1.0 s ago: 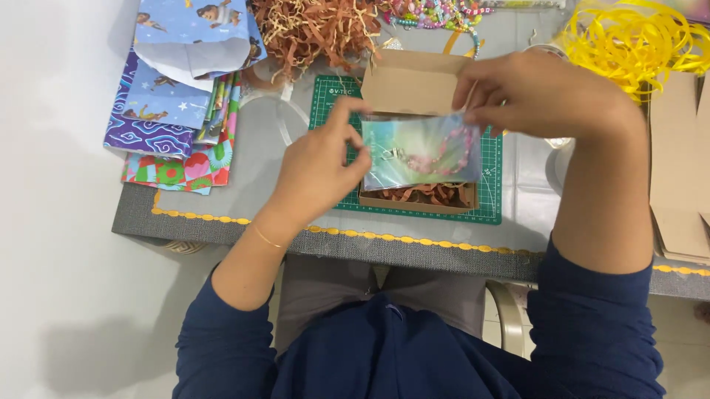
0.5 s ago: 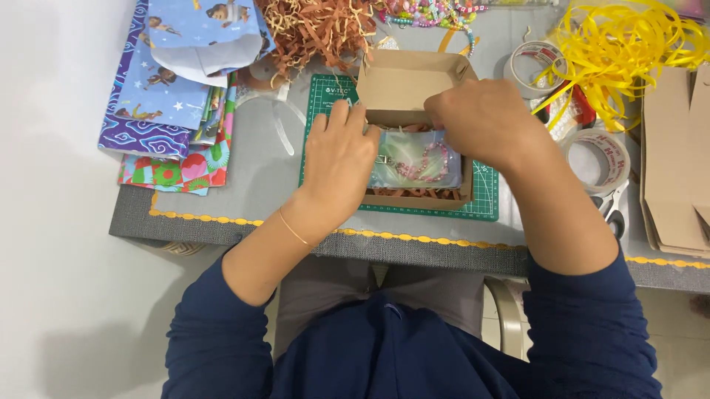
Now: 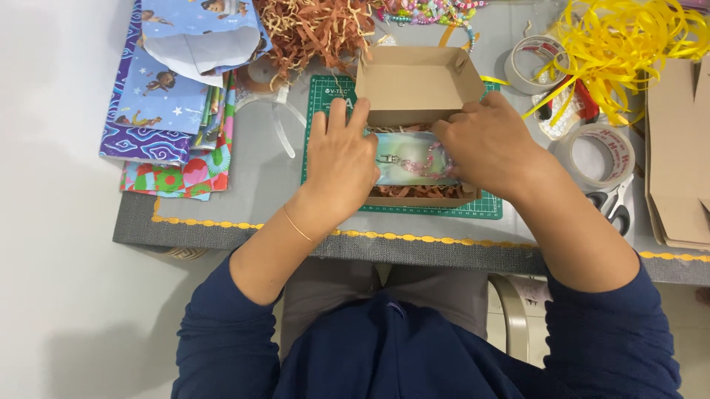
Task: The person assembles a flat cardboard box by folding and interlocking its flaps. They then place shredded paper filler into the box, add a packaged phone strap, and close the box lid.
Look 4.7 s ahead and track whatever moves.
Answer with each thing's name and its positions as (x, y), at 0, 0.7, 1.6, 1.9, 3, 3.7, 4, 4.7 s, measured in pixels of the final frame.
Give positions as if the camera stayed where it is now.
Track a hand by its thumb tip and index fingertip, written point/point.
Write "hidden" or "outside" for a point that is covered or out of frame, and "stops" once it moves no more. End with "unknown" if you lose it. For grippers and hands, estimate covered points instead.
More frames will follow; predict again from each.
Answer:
packaged pink beaded phone strap: (413, 158) (412, 139) (412, 139) (412, 139) hidden hidden hidden hidden
small brown cardboard box with hinged lid: (417, 135) (417, 135) (422, 100) (425, 96) (418, 112) (416, 106) stops
left hand: (362, 162)/(364, 149) (373, 128)/(365, 129) (355, 72)/(362, 66) (357, 75)/(363, 52) (365, 138)/(370, 107) (368, 141)/(375, 113) (368, 146)/(375, 116) (366, 145)/(376, 107)
right hand: (458, 169)/(448, 138) (493, 81)/(498, 81) (483, 69)/(473, 57) (484, 81)/(479, 60) (475, 162)/(457, 104) (469, 160)/(467, 118) (466, 159)/(467, 120) (471, 153)/(461, 97)

